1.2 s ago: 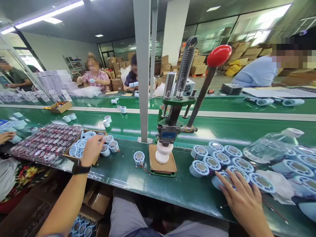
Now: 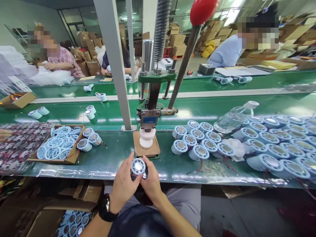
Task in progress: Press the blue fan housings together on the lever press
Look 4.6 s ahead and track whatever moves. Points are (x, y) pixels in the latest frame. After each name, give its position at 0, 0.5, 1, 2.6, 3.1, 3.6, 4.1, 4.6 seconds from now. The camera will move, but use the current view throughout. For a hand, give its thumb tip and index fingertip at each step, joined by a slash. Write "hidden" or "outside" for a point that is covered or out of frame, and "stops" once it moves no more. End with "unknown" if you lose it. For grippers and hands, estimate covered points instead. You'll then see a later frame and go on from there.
blue fan housing: (138, 169) (138, 168) (134, 162) hidden (144, 134) (153, 140) (160, 131) (169, 130)
blue fan housing: (89, 115) (89, 115) hidden hidden hidden (111, 115) (110, 132) (110, 153)
blue fan housing: (91, 109) (91, 109) hidden hidden hidden (113, 110) (116, 124) (120, 140)
left hand: (137, 172)/(133, 153) (138, 171)/(134, 153) (140, 162)/(132, 152) unknown
right hand: (137, 170)/(142, 157) (136, 170)/(144, 154) (168, 130)/(166, 111) unknown

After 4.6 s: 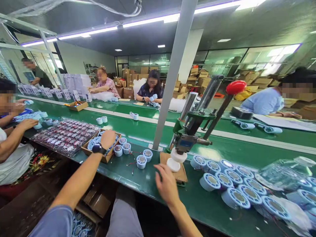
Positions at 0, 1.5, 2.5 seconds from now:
blue fan housing: (141, 161) (169, 189) (160, 184)
blue plastic ring cover: hidden (146, 177) (159, 183)
left hand: (116, 136)/(116, 136) (147, 183)/(148, 167) (156, 188)/(160, 170)
right hand: (158, 172)/(154, 165) (167, 194)/(168, 182) (159, 195)/(166, 174)

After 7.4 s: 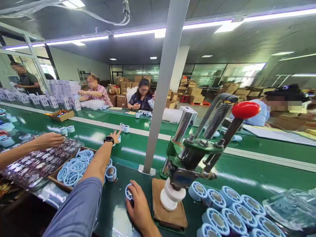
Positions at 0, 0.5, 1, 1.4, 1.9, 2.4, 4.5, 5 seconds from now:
blue fan housing: (130, 192) (130, 190) (147, 235) outside outside (144, 232) hidden hidden
blue fan housing: (114, 140) (127, 166) (119, 178) (119, 178) (119, 178) (119, 178) hidden hidden
blue fan housing: (118, 138) (132, 160) (126, 166) stops
blue plastic ring cover: hidden hidden hidden (81, 167) (132, 214) (145, 227) hidden hidden
left hand: (121, 139)/(120, 135) (131, 164)/(132, 156) (89, 165)/(88, 161) (89, 167)/(88, 166) (132, 221)/(135, 200) (144, 236)/(146, 209) unknown
right hand: (131, 199)/(126, 188) (130, 197)/(126, 187) outside/(139, 228) outside/(143, 233) outside/(146, 230) outside/(148, 215) unknown

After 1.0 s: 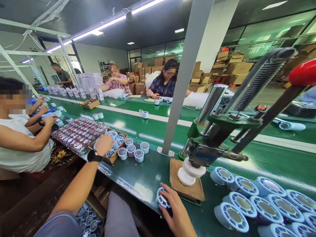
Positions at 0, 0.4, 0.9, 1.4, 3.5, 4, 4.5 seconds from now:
blue fan housing: (164, 198) (165, 201) (165, 201) (158, 196) hidden hidden (185, 193)
blue plastic ring cover: hidden (109, 141) (151, 182) (162, 191) hidden hidden hidden
left hand: (115, 141)/(114, 139) (116, 142)/(114, 141) (151, 186)/(153, 172) (161, 197)/(163, 178) unknown
right hand: (162, 202)/(157, 191) (165, 207)/(160, 195) (166, 207)/(163, 193) (162, 200)/(165, 184) unknown

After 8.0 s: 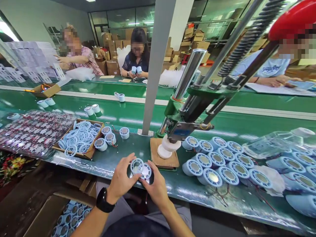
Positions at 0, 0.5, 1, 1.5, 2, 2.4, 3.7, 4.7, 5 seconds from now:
press lever with red knob: (294, 21) (294, 21) (294, 21) (274, 26) outside outside (293, 24) stops
blue fan housing: (145, 172) (143, 171) (145, 158) (166, 149) (168, 153) (168, 153) hidden (192, 178) (192, 178)
blue fan housing: (124, 133) (124, 133) (124, 133) (124, 133) (124, 133) (133, 145) (138, 151) (146, 174) (141, 173)
blue plastic ring cover: (137, 167) (142, 169) (144, 155) hidden hidden hidden hidden hidden hidden
blue plastic ring cover: hidden hidden hidden hidden hidden hidden (69, 152) (129, 166) (141, 170)
left hand: (138, 171)/(135, 154) (141, 174)/(141, 158) (149, 164)/(145, 150) (171, 154)/(166, 140) (149, 141)/(146, 129) (136, 146)/(137, 138) (79, 150)/(78, 147) (131, 171)/(128, 154) (144, 174)/(136, 155)
right hand: (145, 177)/(147, 163) (144, 175)/(145, 160) (199, 136)/(200, 118) outside/(249, 18) (248, 159)/(223, 145) unknown

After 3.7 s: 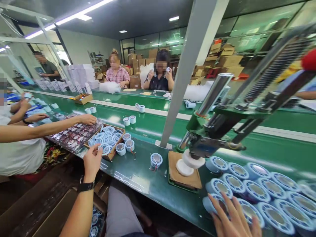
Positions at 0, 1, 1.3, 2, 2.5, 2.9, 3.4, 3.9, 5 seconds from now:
press lever with red knob: (310, 59) (310, 59) (310, 59) (310, 59) (310, 59) (312, 55) outside outside (295, 55)
blue fan housing: (156, 161) (162, 186) (158, 184) (158, 183) (168, 164) (188, 166) (188, 167) (188, 167) (204, 169)
blue fan housing: (126, 121) (126, 121) (126, 121) (126, 121) (126, 121) (126, 121) (126, 121) (152, 124) (160, 150)
blue plastic ring cover: (97, 149) (146, 174) (158, 181) (158, 181) (168, 162) hidden hidden hidden hidden
left hand: (104, 149)/(104, 146) (148, 179)/(146, 161) (161, 186)/(154, 163) (161, 186)/(155, 170) (171, 171)/(168, 156) (196, 171)/(194, 157) (169, 151)/(166, 138) (154, 125)/(152, 117) (154, 152)/(154, 143)

